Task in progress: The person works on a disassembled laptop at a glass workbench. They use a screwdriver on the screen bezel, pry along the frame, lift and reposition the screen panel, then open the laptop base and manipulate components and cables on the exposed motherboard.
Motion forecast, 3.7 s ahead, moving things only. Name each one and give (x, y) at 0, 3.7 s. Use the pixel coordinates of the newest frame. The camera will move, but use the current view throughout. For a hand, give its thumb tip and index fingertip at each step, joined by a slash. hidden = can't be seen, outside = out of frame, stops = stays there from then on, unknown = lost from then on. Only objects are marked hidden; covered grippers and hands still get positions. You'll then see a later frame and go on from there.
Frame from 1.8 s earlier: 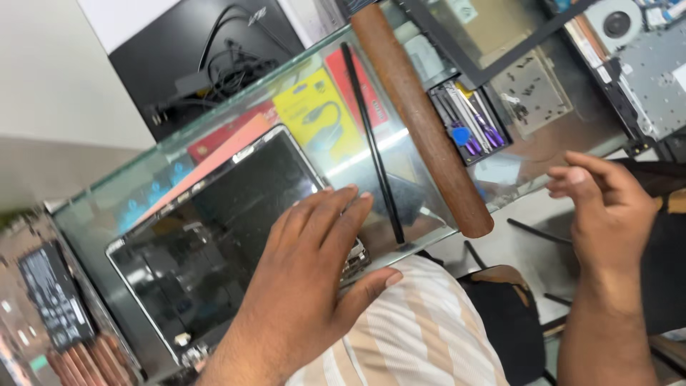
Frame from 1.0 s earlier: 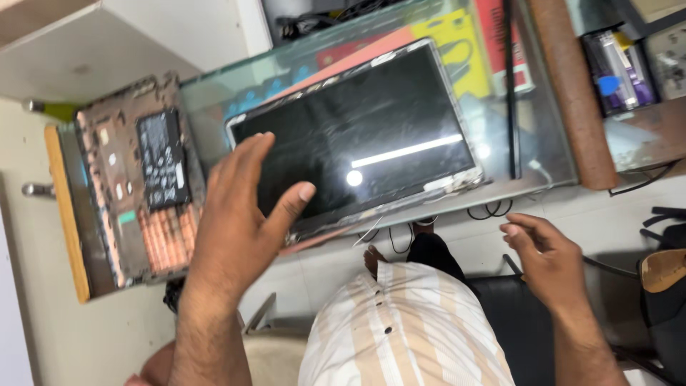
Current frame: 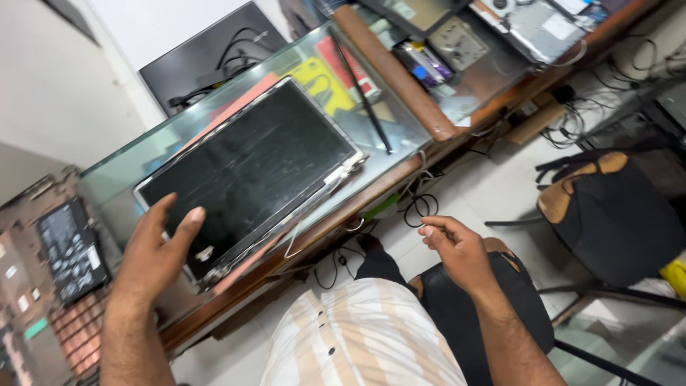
left hand: (203, 209)/(173, 189) (365, 44)/(348, 29)
right hand: (425, 223)/(418, 213) (580, 26)/(590, 16)

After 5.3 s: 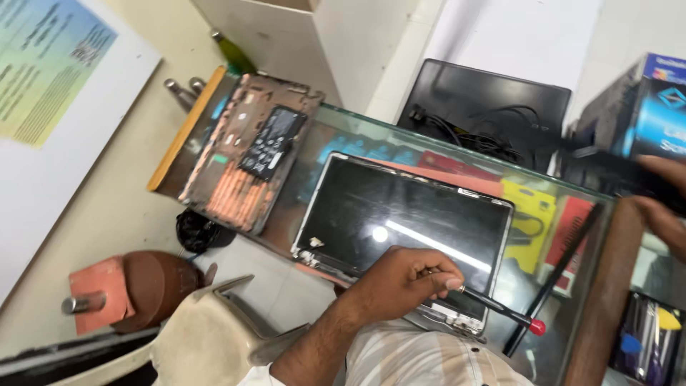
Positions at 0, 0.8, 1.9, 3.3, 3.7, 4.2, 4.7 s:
black screwdriver with red cap: (495, 306) (311, 307) outside (573, 301) (484, 282) (436, 276) (388, 257)
black laptop screen bezel frame: (606, 166) (241, 143) (247, 149) stops
left hand: (456, 281)/(457, 285) (274, 301)/(281, 303) (499, 308)/(503, 279) (492, 278)/(501, 279) (473, 270)/(483, 267) (429, 264)/(440, 266) (382, 240)/(391, 248)
right hand: (602, 201)/(594, 160) (297, 124)/(269, 127) outside (604, 313)/(617, 293) (485, 298)/(496, 287) (446, 272)/(446, 270) (418, 250)/(405, 245)

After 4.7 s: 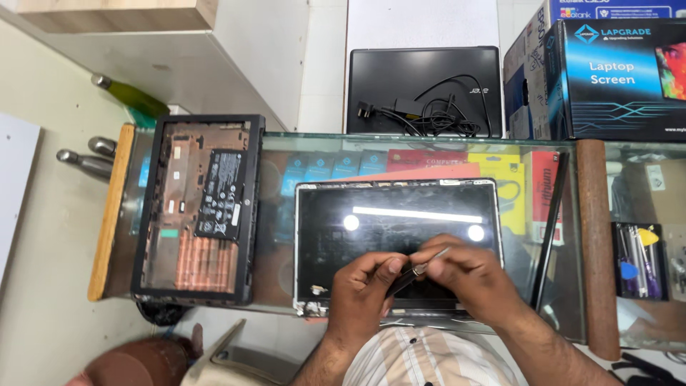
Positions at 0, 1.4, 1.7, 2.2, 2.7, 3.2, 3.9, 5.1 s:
black screwdriver with red cap: (407, 278) (418, 266) (439, 268) (492, 242) (497, 276) (493, 279) (487, 292) (548, 177)
left hand: (396, 263)/(405, 265) (400, 256)/(413, 246) (424, 264)/(432, 254) (422, 256)/(419, 246) (450, 276)/(445, 264) (456, 287)/(449, 276) (457, 302)/(451, 291) (486, 246)/(460, 192)
right hand: (437, 261)/(420, 259) (501, 254)/(484, 208) (455, 267)/(429, 240) (499, 221)/(470, 226) (475, 283)/(476, 265) (475, 293)/(479, 271) (498, 314)/(469, 280) (549, 185)/(563, 158)

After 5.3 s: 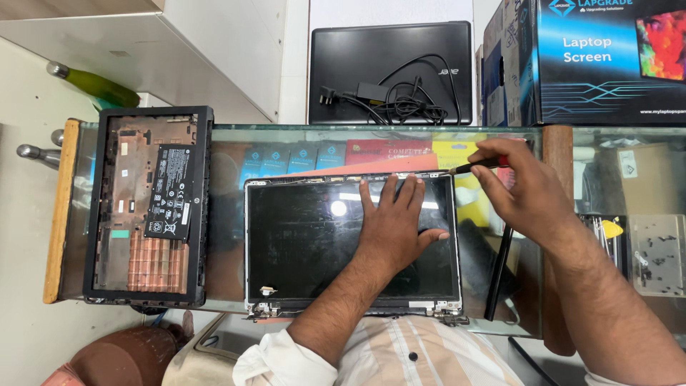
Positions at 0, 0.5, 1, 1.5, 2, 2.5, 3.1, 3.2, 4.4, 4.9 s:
black screwdriver with red cap: (479, 165) (459, 163) (452, 159) (452, 154) (451, 155) (450, 151) (591, 183) outside (607, 211) (446, 236)
left hand: (446, 238)/(417, 181) (446, 238)/(417, 181) (445, 237)/(416, 180) (444, 238)/(416, 180) (444, 236)/(416, 179) (444, 236)/(415, 179) (438, 235)/(412, 181) (437, 234)/(411, 181) (422, 256)/(414, 229) (388, 276)/(380, 259)
right hand: (478, 172)/(484, 145) (453, 171)/(453, 142) (437, 168)/(439, 126) (439, 163)/(443, 120) (436, 162)/(444, 121) (436, 162)/(441, 126) (568, 182)/(629, 145) (672, 210)/outside (597, 213)/(665, 180) (448, 239)/(473, 177)

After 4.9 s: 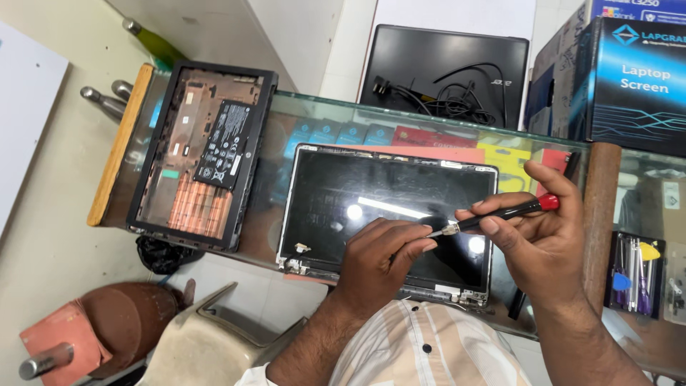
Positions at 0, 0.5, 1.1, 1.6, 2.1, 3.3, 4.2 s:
black screwdriver with red cap: (495, 216) (450, 228) (351, 230) (308, 248) (310, 267) (292, 259) (300, 262)
laptop screen panel in its lid: (389, 220) (389, 220) (389, 220) (405, 219) (399, 223) (386, 223) (381, 223)
left hand: (431, 245)/(426, 228) (386, 242)/(375, 235) (325, 243)/(315, 221) (302, 263)/(302, 253) stops
right hand: (494, 222)/(530, 165) (446, 234)/(477, 186) (351, 242)/(361, 199) (310, 259)/(305, 219) (314, 278)/(315, 243) (290, 268)/(295, 243) (295, 274)/(301, 248)

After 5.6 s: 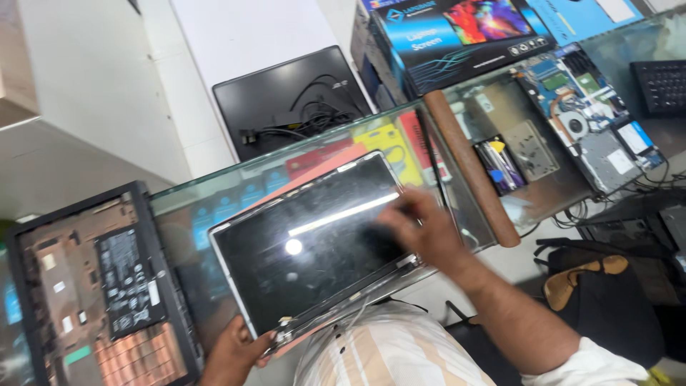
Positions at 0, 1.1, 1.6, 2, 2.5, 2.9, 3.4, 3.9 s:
black screwdriver with red cap: hidden (552, 115) (518, 122) (421, 180) (426, 190) (434, 202) stops
laptop screen panel in its lid: (314, 247) (333, 234) stops
left hand: (279, 330)/(273, 312) (231, 309)/(188, 307) (306, 267)/(290, 255) (407, 224)/(391, 208) (383, 226)/(375, 224) (383, 231)/(375, 223) (387, 232)/(379, 222) (391, 236)/(379, 222)
right hand: (385, 218)/(398, 197) (539, 106)/(560, 89) (516, 112)/(531, 93) (426, 158)/(422, 143) (426, 193)/(435, 158) (438, 213)/(449, 175) (439, 209)/(450, 173) (434, 213)/(444, 172)

